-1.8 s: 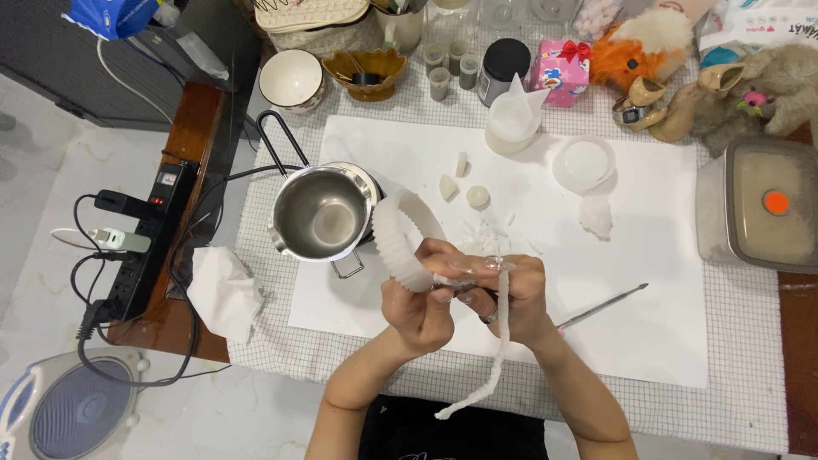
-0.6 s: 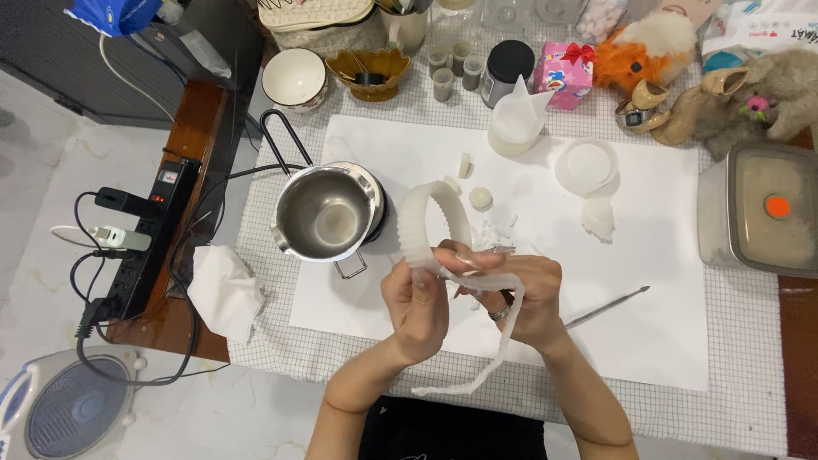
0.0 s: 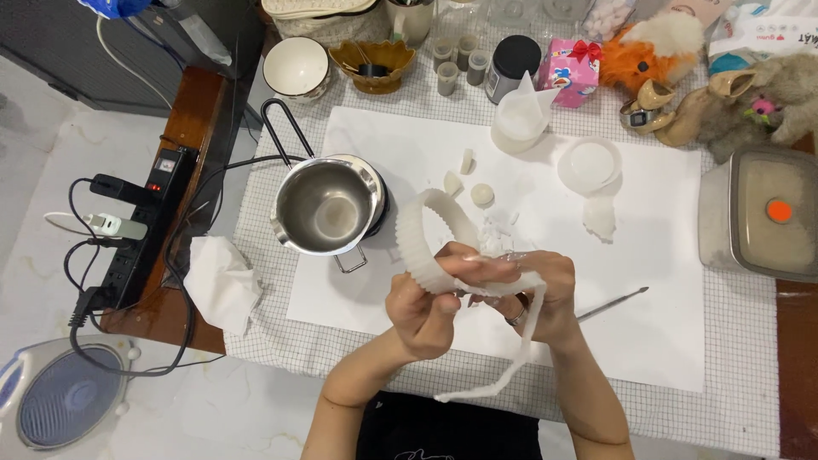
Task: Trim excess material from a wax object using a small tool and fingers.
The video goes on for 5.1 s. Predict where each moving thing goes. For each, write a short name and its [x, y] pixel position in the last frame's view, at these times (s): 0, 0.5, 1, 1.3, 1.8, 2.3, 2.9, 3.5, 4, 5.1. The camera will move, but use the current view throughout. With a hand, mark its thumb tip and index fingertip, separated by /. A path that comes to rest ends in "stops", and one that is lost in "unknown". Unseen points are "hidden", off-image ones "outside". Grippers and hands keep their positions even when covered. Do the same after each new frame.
white ribbed wax ring: [433, 240] [421, 253] [405, 262] [401, 255] [432, 217] [431, 230] [434, 241] [422, 248] [405, 263] [401, 262]
small metal trimming tool: [509, 295] [501, 294] [489, 295] [486, 290] [489, 271] [481, 279] [500, 289] [495, 295] hidden [495, 284]
left hand: [450, 305]/[485, 261] [484, 298]/[481, 286] [471, 296]/[474, 286] [469, 281]/[471, 273] [425, 261]/[451, 203] [468, 284]/[479, 262] [484, 296]/[476, 263] [479, 302]/[479, 281] [475, 304]/[471, 291] [477, 284]/[477, 268]
right hand: [482, 290]/[486, 294] [479, 293]/[498, 309] [474, 296]/[478, 304] [471, 288]/[475, 301] [480, 270]/[481, 282] [477, 282]/[477, 289] [476, 286]/[481, 290] [471, 291]/[489, 308] [471, 300]/[469, 305] [470, 279]/[476, 298]

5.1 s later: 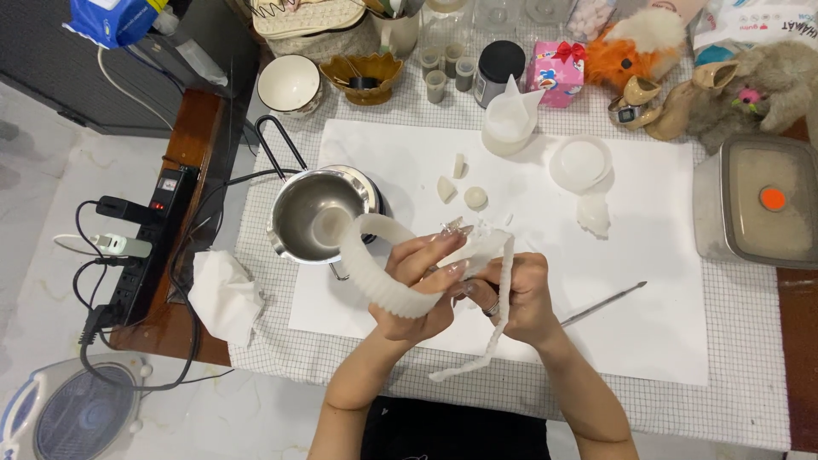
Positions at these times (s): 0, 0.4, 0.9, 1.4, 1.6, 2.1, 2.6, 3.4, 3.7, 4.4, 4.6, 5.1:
white ribbed wax ring: [387, 264] [416, 219] [426, 218] [416, 233] [407, 237] [391, 249] [373, 256] [408, 207] [417, 215] [396, 243] [391, 249] [393, 238]
small metal trimming tool: [481, 282] [462, 276] [474, 274] [472, 280] [469, 283] [469, 289] [469, 294] [457, 266] [469, 269] [465, 290] [466, 290] [468, 281]
left hand: [462, 283]/[462, 268] [390, 258]/[425, 210] [408, 260]/[430, 220] [464, 280]/[441, 250] [473, 287]/[443, 259] [431, 294]/[428, 272] [436, 290]/[427, 278] [396, 224]/[434, 211] [447, 260]/[452, 236] [448, 282]/[448, 266] [441, 292]/[444, 274] [441, 273]/[445, 270]
right hand: [456, 279]/[464, 297] [457, 275]/[465, 293] [469, 272]/[469, 287] [461, 277]/[459, 282] [459, 279]/[460, 290] [456, 291]/[476, 306] [451, 288]/[455, 301] [451, 261]/[471, 287] [459, 265]/[469, 287] [444, 291]/[443, 297] [447, 289]/[446, 297] [449, 285]/[458, 304]

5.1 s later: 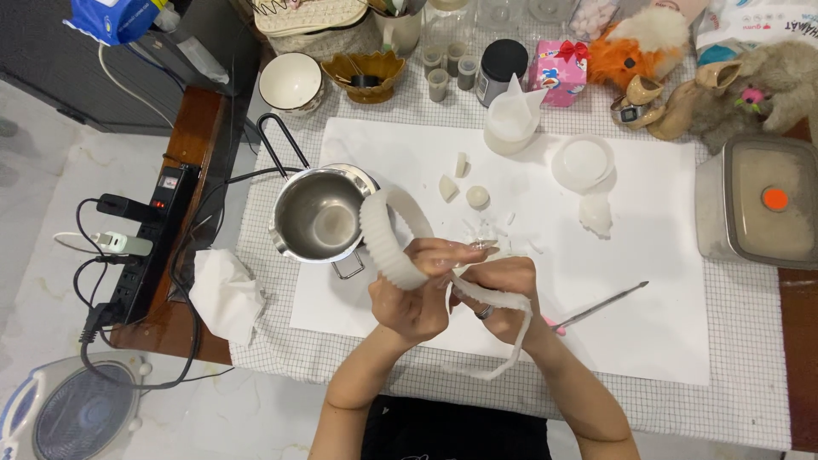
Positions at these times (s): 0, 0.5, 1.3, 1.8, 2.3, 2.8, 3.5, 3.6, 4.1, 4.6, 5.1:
white ribbed wax ring: [396, 239] [434, 216] [411, 244] [396, 258] [391, 246] [410, 216] [419, 239] [408, 239] [387, 254] [393, 225] [411, 232]
small metal trimming tool: [470, 282] [482, 280] [483, 301] [479, 302] [478, 297] [462, 291] [474, 293] [470, 296] [485, 303] [472, 285] [480, 286]
left hand: [444, 275]/[448, 271] [412, 261]/[448, 222] [450, 298]/[454, 278] [453, 304]/[451, 286] [451, 285]/[454, 268] [388, 255]/[430, 226] [452, 307]/[462, 268] [446, 302]/[453, 282] [426, 309]/[435, 300] [381, 285]/[442, 266] [468, 294]/[463, 261]
right hand: [452, 286]/[461, 305] [462, 271]/[468, 293] [463, 290]/[457, 296] [455, 299]/[452, 299] [452, 293]/[455, 305] [447, 293]/[460, 307] [463, 292]/[459, 275] [459, 292]/[459, 299] [470, 293]/[484, 318] [453, 280]/[471, 308] [471, 279]/[480, 300]

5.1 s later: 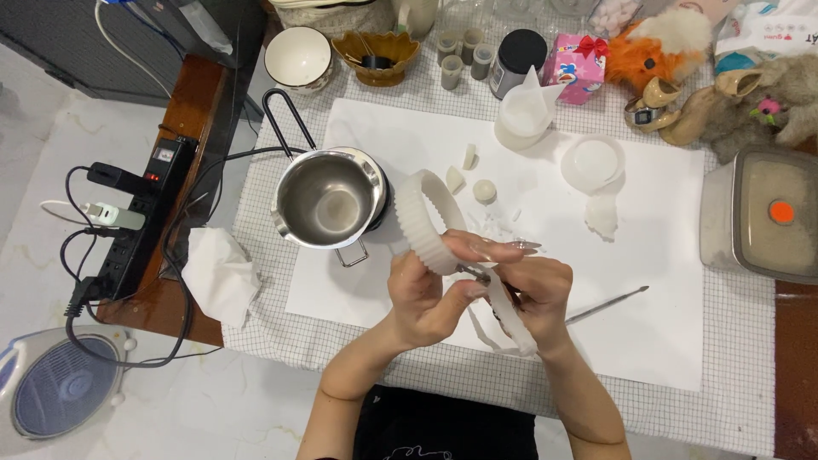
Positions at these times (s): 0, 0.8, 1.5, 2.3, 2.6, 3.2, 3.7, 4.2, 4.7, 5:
white ribbed wax ring: [429, 222] [401, 256] [419, 244] [401, 259] [399, 259] [433, 226] [452, 224] [440, 225] [424, 247] [413, 255]
small metal trimming tool: [491, 281] [497, 303] [505, 298] [501, 303] [501, 303] [509, 276] [503, 281] [498, 289] [499, 300] [500, 300]
left hand: [486, 290]/[481, 255] [483, 294]/[478, 286] [483, 310]/[504, 275] [471, 303]/[487, 292] [470, 298]/[486, 291] [470, 289]/[501, 254] [470, 274]/[506, 252] [466, 298]/[491, 274] [483, 315]/[481, 299] [485, 313]/[481, 303]
right hand: [483, 274]/[490, 295] [474, 299]/[472, 292] [490, 291]/[477, 284] [480, 315]/[475, 296] [479, 307]/[471, 293] [518, 275]/[517, 280] [493, 282]/[491, 278] [488, 289]/[486, 295] [486, 296]/[478, 297] [484, 299]/[484, 307]

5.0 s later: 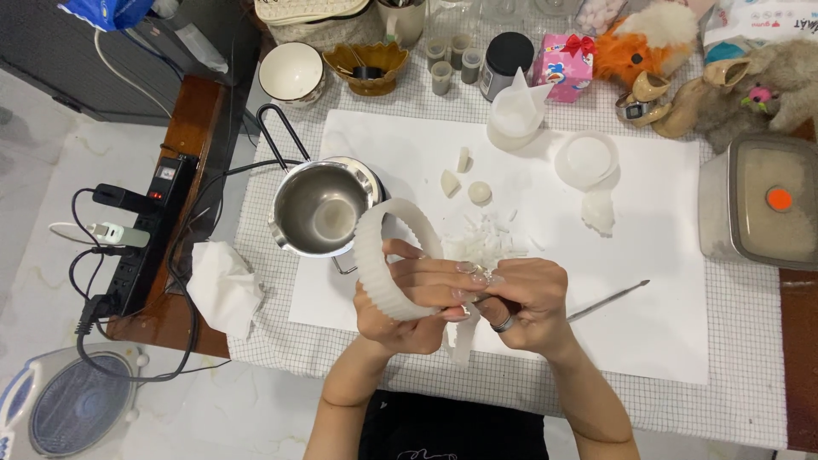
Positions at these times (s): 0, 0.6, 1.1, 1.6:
white ribbed wax ring: [399, 258] [418, 229] [435, 224] [425, 245]
small metal trimming tool: [491, 299] [478, 275] [493, 289] [496, 305]
left hand: [471, 312]/[468, 303] [425, 295]/[471, 253] [472, 277]/[487, 274] [454, 296]/[484, 294]
right hand: [473, 299]/[476, 307] [480, 276]/[488, 291] [473, 285]/[462, 280] [487, 293]/[465, 294]

